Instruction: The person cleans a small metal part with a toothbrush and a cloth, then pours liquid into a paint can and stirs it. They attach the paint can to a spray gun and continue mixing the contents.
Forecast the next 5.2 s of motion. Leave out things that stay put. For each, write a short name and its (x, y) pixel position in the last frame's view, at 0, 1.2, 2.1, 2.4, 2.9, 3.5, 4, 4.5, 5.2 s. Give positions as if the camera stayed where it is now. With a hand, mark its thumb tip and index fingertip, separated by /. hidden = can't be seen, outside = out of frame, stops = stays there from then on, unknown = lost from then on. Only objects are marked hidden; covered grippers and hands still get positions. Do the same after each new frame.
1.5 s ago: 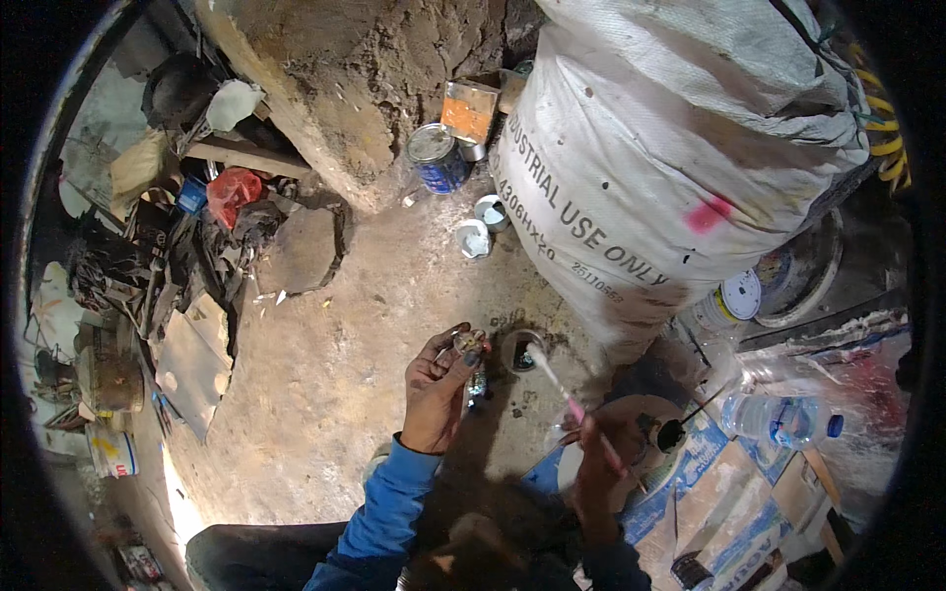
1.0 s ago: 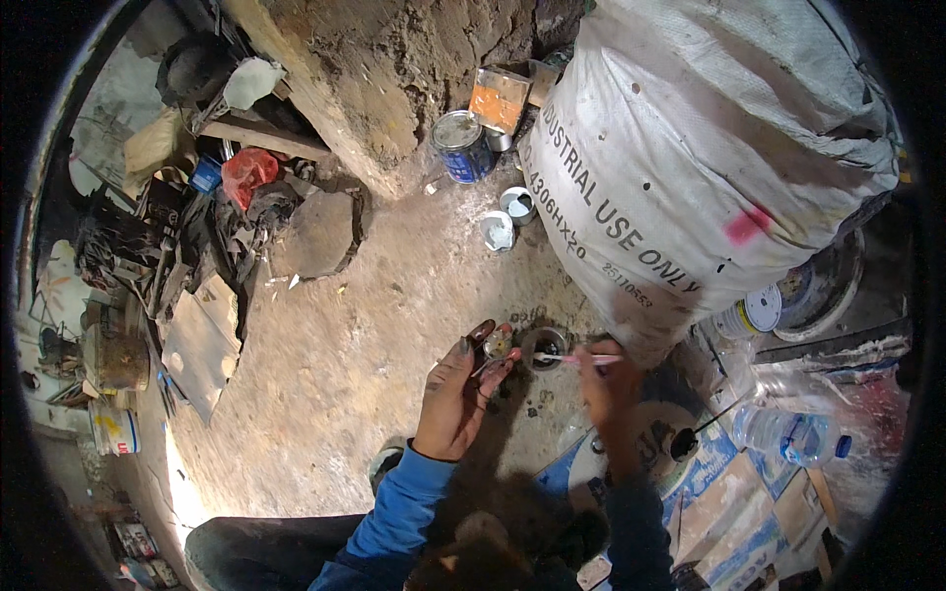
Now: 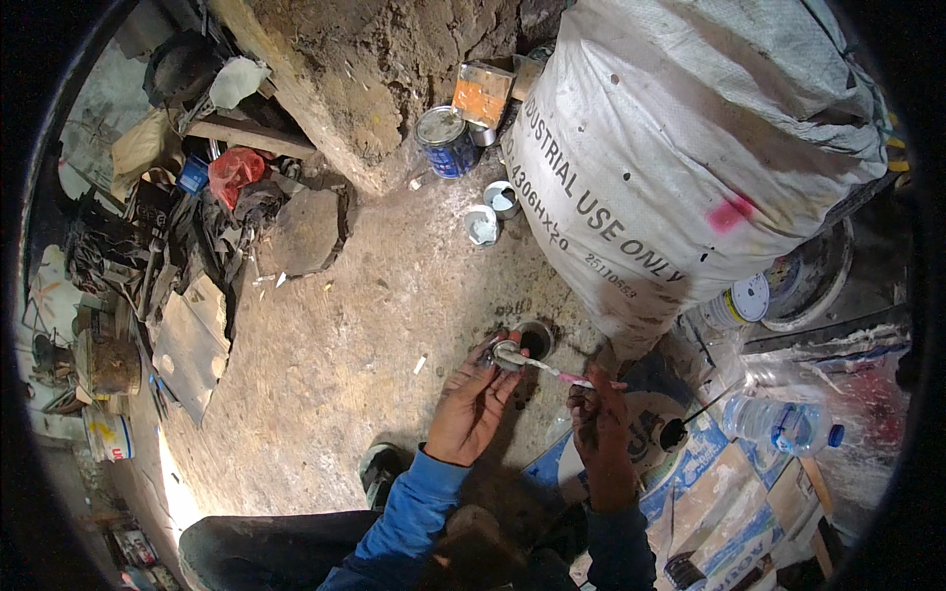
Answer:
pink and white toothbrush: (565, 375) (594, 372) (582, 372) (578, 379) (577, 352) (584, 369) (579, 369) (577, 369) (554, 344)
small round metal nozzle cap: (506, 353) (485, 349) (506, 361) (505, 361) (490, 356) (494, 359) (500, 359) (507, 363) (487, 356)
left hand: (491, 363)/(500, 334) (468, 356)/(480, 329) (489, 372)/(501, 342) (490, 372)/(504, 342) (474, 365)/(490, 343) (481, 369)/(494, 339) (484, 366)/(498, 339) (488, 369)/(504, 341) (469, 363)/(484, 347)
right hand: (611, 381)/(592, 374) (633, 360)/(630, 358) (620, 379)/(602, 365) (618, 392)/(614, 362) (588, 349)/(591, 351) (638, 357)/(620, 365) (625, 349)/(606, 355) (615, 356)/(603, 361) (549, 347)/(557, 339)

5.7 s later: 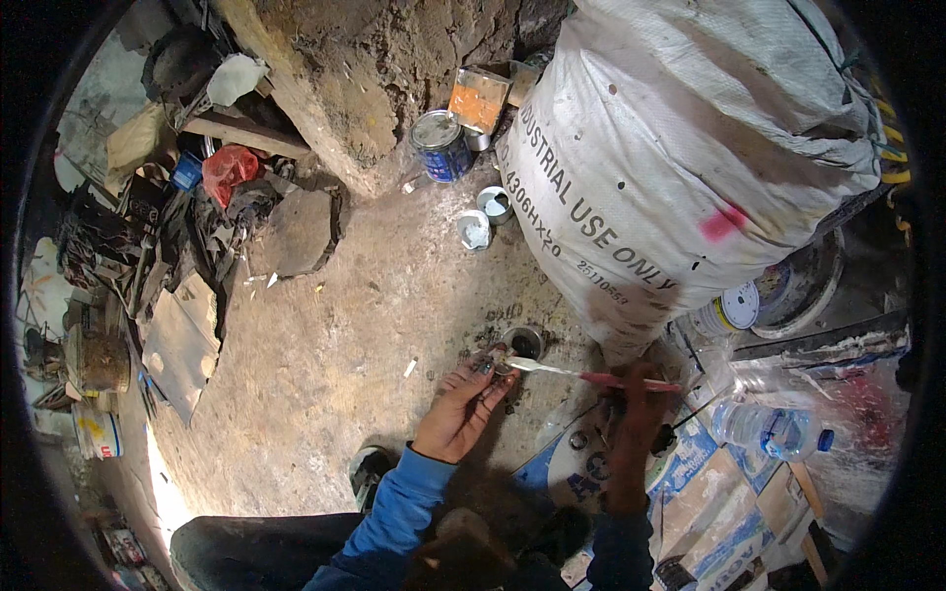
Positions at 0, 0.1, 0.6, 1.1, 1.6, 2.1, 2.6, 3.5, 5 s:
pink and white toothbrush: (594, 377) (589, 374) (580, 377) (595, 376) (616, 359) (583, 390) (570, 401) (578, 379) (597, 379)
small round metal nozzle cap: (483, 363) (502, 362) (509, 362) (501, 360) (483, 369) (483, 369) (493, 374) (506, 389) (477, 364)
left hand: (483, 369)/(494, 352) (488, 370)/(499, 351) (490, 373)/(503, 355) (486, 373)/(499, 348) (487, 373)/(488, 349) (489, 389)/(464, 341) (496, 393)/(467, 350) (505, 401)/(483, 345) (465, 351)/(482, 352)
right hand: (629, 368)/(619, 376) (622, 366)/(611, 375) (619, 370)/(604, 377) (630, 379)/(612, 378) (645, 390)/(628, 368) (610, 416)/(599, 394) (596, 410)/(593, 395) (600, 382)/(600, 367) (600, 401)/(609, 393)

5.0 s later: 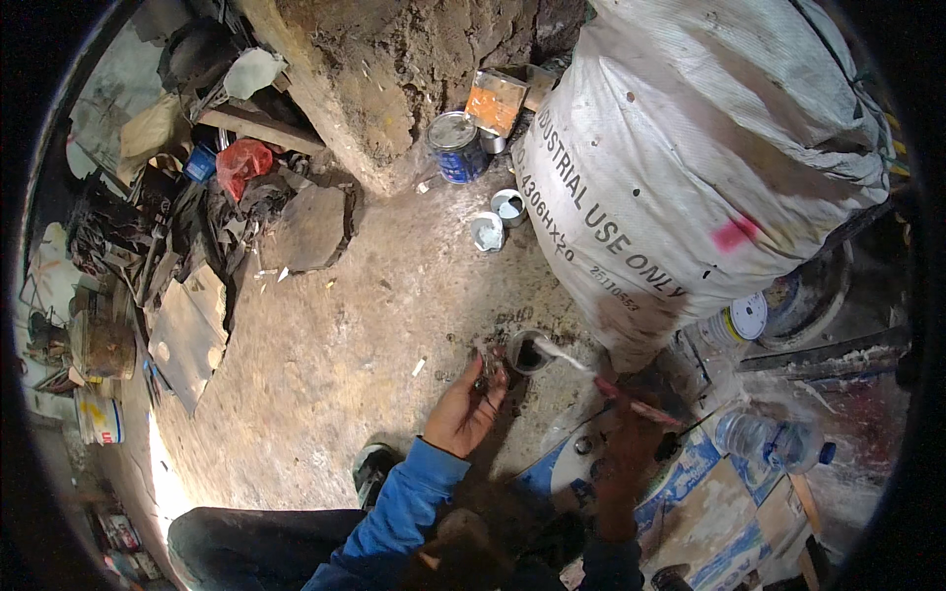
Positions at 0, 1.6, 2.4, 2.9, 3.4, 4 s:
pink and white toothbrush: (605, 384) (580, 392) (553, 422) (562, 368) (594, 381) (528, 424)
left hand: (475, 352)/(492, 353) (470, 358)/(501, 369) (492, 372)/(498, 350) (481, 369)/(487, 352) (476, 361)/(479, 336) (496, 380)/(487, 355)
right hand: (607, 406)/(616, 399) (588, 403)/(600, 395) (564, 425)/(573, 422) (560, 366)/(567, 367) (603, 381)/(604, 384) (521, 437)/(534, 439)

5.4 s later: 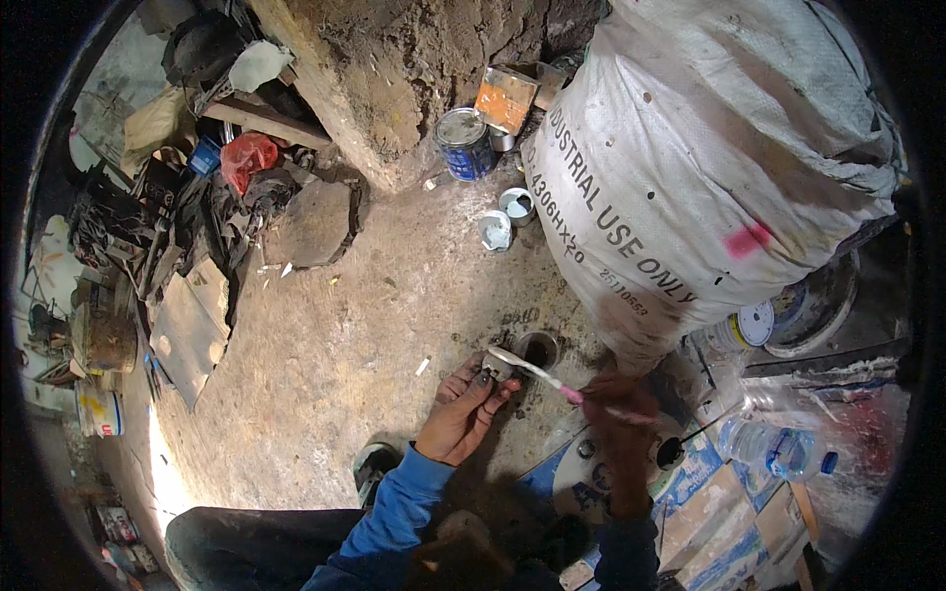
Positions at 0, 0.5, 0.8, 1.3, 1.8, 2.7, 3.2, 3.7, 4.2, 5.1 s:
pink and white toothbrush: (569, 392) (538, 405) (541, 401) (688, 502) (567, 458) (589, 479) stops
small round metal nozzle cap: (497, 365) (484, 367) (475, 356) (470, 342) (429, 413) (525, 336) (482, 354) (437, 371) (396, 392) (332, 423)
small clear plastic cup: (537, 352) (537, 352) (537, 352) (537, 352) (537, 352) (541, 346) (527, 349) (511, 352) (495, 356) (496, 362)
left hand: (480, 380)/(495, 349) (476, 369)/(485, 350) (463, 364)/(476, 344) (453, 344)/(483, 329) (424, 422)/(440, 378) (526, 353)/(538, 331) (337, 171)/(345, 158) (465, 388)/(463, 350) (425, 491)/(446, 497) (333, 419)/(344, 411)
right hand: (589, 400)/(592, 395) (540, 423)/(547, 420) (547, 416)/(553, 411) (697, 519)/(709, 516) (574, 478)/(578, 470) (564, 447)/(583, 423) (529, 358)/(527, 327) (437, 393)/(443, 345) (494, 380)/(492, 332) (496, 385)/(488, 339)

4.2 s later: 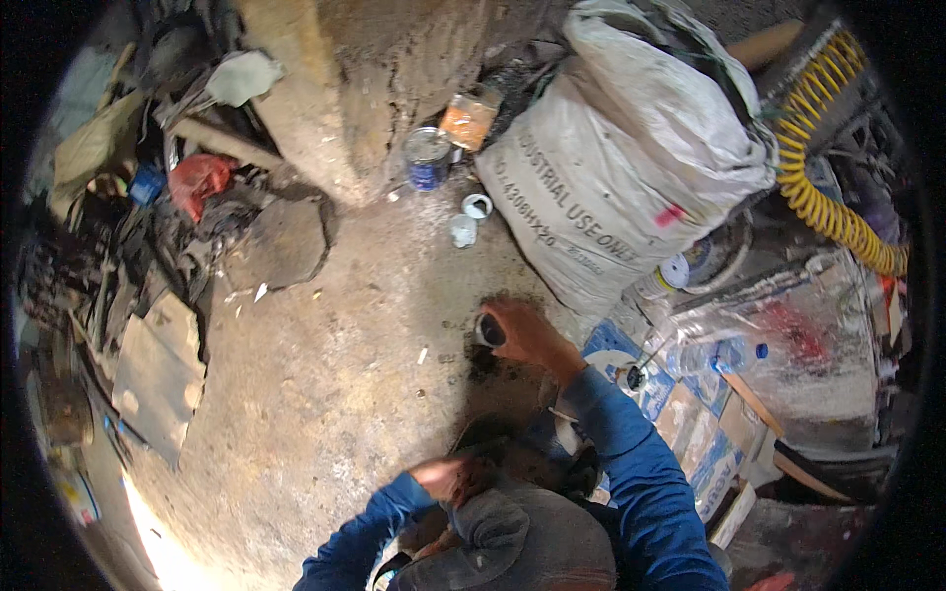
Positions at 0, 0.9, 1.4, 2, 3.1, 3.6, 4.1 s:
small round metal nozzle cap: (410, 381) (354, 429) (368, 429) (393, 422) hidden hidden hidden
small clear plastic cup: (489, 329) (488, 334) (492, 334) (483, 337) (498, 336) (494, 285) (506, 304)
left hand: (460, 461)/(474, 464) (356, 423)/(360, 415) (371, 424)/(375, 416) (398, 415)/(398, 401) (497, 338)/(510, 326) (493, 303)/(486, 277) (510, 332)/(496, 293)
right hand: (493, 348)/(486, 310) (498, 351)/(485, 315) (500, 354)/(490, 316) (487, 357)/(482, 309) (505, 358)/(505, 339) (505, 305)/(493, 294) (521, 315)/(504, 309)

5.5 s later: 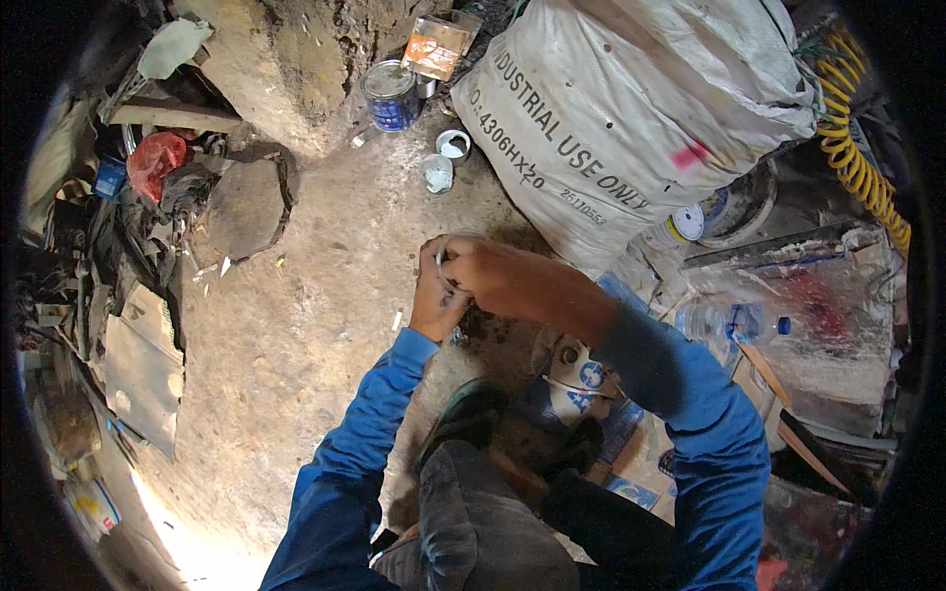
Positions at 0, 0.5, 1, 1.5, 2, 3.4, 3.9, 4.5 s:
small clear plastic cup: (451, 269) (442, 279) (432, 291) (432, 291) (432, 291) (474, 289) (489, 281) (486, 279)
metal retaining ring: (569, 355) hidden hidden hidden (499, 337) hidden (454, 288) (380, 301)
left hand: (479, 286)/(447, 236) (457, 290)/(427, 263) (434, 332)/(389, 313) (566, 358)/(576, 341) (479, 347)/(494, 317) (492, 303)/(471, 266) (473, 307)/(443, 264) (399, 298)/(386, 276)
right hand: (462, 289)/(453, 278) (510, 241)/(511, 225) (528, 333)/(521, 324) (605, 387)/(599, 383) (556, 373)/(556, 364) (475, 326)/(485, 253) (484, 304)/(489, 242) (483, 306)/(486, 252)

